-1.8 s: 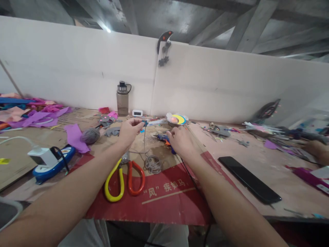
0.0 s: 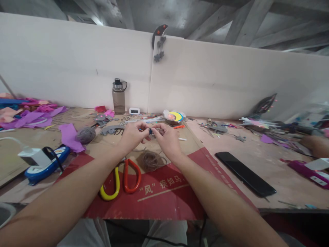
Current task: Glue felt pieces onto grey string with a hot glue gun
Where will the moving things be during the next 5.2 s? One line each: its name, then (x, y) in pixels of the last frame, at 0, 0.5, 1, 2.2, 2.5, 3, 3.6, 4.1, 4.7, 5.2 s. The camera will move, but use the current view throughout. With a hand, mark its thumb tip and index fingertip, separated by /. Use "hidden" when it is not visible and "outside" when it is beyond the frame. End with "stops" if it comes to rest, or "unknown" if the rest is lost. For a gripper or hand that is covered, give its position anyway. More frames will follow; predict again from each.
blue hot glue gun: hidden (170, 137) (170, 137) hidden hidden hidden (163, 138) (167, 118) (158, 120) (157, 120)
small blue felt piece: (150, 131) (135, 122) (123, 117) (152, 127) (153, 127) (147, 123) (135, 120) (132, 119) (137, 120) (137, 120)
left hand: (151, 131)/(150, 130) (134, 120)/(134, 120) (123, 115)/(121, 116) (152, 126)/(151, 125) (152, 127)/(153, 125) (147, 121)/(146, 122) (134, 118)/(133, 118) (132, 117)/(129, 119) (137, 118)/(135, 120) (137, 118)/(136, 120)
right hand: (153, 129)/(152, 129) (147, 135)/(143, 138) (159, 125)/(153, 136) (158, 127)/(157, 130) (159, 126)/(158, 132) (151, 132)/(151, 139) (165, 142)/(168, 142) (165, 127)/(165, 124) (157, 129)/(157, 119) (157, 130)/(157, 117)

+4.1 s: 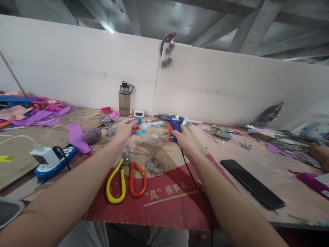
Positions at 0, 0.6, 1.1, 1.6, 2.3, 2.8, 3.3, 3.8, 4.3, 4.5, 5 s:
blue hot glue gun: (174, 122) (165, 124) (164, 124) (164, 124) (164, 124) (165, 125) (168, 140) hidden hidden hidden hidden
small blue felt piece: (139, 121) (144, 123) (144, 123) (144, 124) (144, 124) (143, 123) (145, 122) (154, 128) (156, 131) (157, 132) (156, 134)
left hand: (139, 120)/(136, 121) (144, 121)/(142, 123) (145, 121)/(143, 123) (145, 122)/(142, 124) (144, 122)/(142, 124) (143, 122)/(140, 124) (144, 122)/(143, 123) (154, 127)/(151, 128) (157, 131)/(156, 130) stops
right hand: (171, 131)/(171, 128) (164, 134)/(164, 123) (164, 134)/(164, 122) (164, 134)/(164, 124) (164, 135)/(164, 124) (164, 135)/(165, 124) (169, 138)/(175, 141) (155, 134)/(160, 127) (160, 131)/(159, 133) stops

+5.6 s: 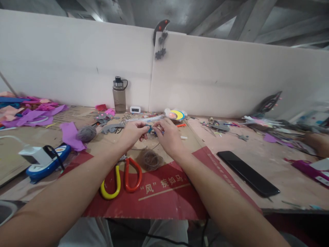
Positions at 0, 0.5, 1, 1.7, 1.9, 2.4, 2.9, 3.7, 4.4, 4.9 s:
blue hot glue gun: hidden (169, 135) (164, 128) (158, 119) (156, 121) (155, 122) (155, 123) (154, 124) (164, 132) (162, 133)
small blue felt piece: (150, 128) (136, 118) (128, 115) (137, 124) (138, 123) (137, 124) (137, 125) (138, 124) (139, 122) (148, 126)
left hand: (151, 128)/(150, 130) (137, 115)/(135, 117) (129, 114)/(127, 116) (139, 122)/(137, 126) (139, 122)/(137, 126) (139, 123)/(137, 126) (139, 123)/(138, 125) (138, 123)/(137, 127) (139, 120)/(138, 121) (147, 126)/(147, 126)
right hand: (155, 127)/(154, 129) (149, 135)/(147, 141) unknown

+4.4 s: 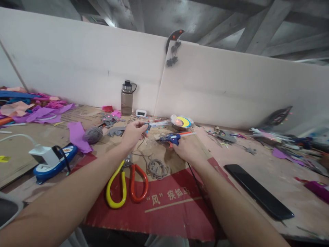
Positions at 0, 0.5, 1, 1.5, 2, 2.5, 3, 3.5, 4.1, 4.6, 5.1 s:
small blue felt piece: (149, 127) (158, 133) (161, 137) stops
left hand: (148, 125)/(147, 126) (156, 132)/(157, 132) (159, 137)/(160, 138) (160, 137)/(162, 139) (159, 136)/(160, 138) (159, 136)/(160, 139) (159, 136)/(160, 137) (161, 136)/(161, 138) (162, 137)/(162, 137) (162, 138)/(163, 139) (161, 134)/(159, 136)
right hand: (174, 141)/(178, 145) (159, 138)/(162, 132) (166, 134)/(164, 135) (166, 135)/(165, 135) (165, 134)/(165, 135) (165, 134)/(165, 137) (164, 133)/(164, 140) (165, 133)/(165, 140) (166, 133)/(165, 140) (165, 134)/(164, 141) (166, 133)/(166, 138)

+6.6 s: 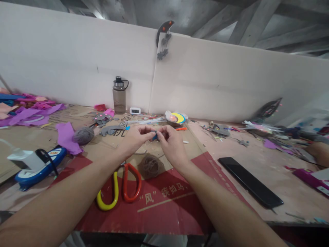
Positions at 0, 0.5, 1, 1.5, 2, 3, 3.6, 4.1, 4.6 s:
blue hot glue gun: hidden hidden hidden hidden hidden (170, 139) (166, 135) (163, 122) (161, 123)
small blue felt piece: (155, 135) (153, 135) (152, 134) (153, 135) (156, 135) (125, 114) (135, 120) (137, 120) (140, 122)
left hand: (155, 133)/(157, 134) (153, 133)/(154, 133) (152, 130)/(152, 131) (154, 131)/(154, 134) (156, 135)/(157, 133) (124, 113)/(121, 115) (135, 117)/(133, 120) (134, 119)/(133, 120) (139, 120)/(137, 121)
right hand: (159, 133)/(158, 134) (157, 134)/(156, 134) (155, 133)/(156, 138) (156, 132)/(157, 133) (159, 133)/(160, 136) (150, 143)/(150, 152) (165, 139)/(165, 139) (160, 132)/(160, 123) (159, 134)/(159, 124)

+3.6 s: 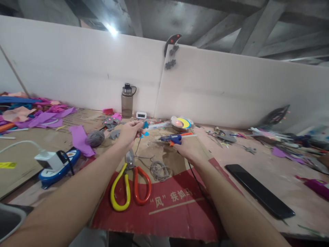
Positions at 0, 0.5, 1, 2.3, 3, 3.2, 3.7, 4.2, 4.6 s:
blue hot glue gun: (174, 140) (173, 128) (171, 129) (170, 130) (171, 129) (170, 130) (171, 130) (173, 141) hidden
small blue felt piece: (145, 125) (146, 125) (150, 127) (150, 127) (151, 127) (150, 127) (150, 127) (149, 125) (158, 133)
left hand: (146, 122)/(143, 125) (145, 124)/(143, 125) (149, 125)/(147, 126) (150, 125)/(148, 126) (150, 125)/(148, 126) (150, 126)/(148, 127) (150, 126)/(148, 126) (148, 124)/(147, 124) (157, 132)/(158, 130)
right hand: (173, 144)/(173, 143) (170, 137)/(170, 129) (169, 139)/(168, 129) (168, 140)/(168, 127) (168, 140)/(168, 126) (167, 140)/(168, 127) (167, 140)/(168, 128) (174, 143)/(178, 145) (162, 137)/(168, 134)

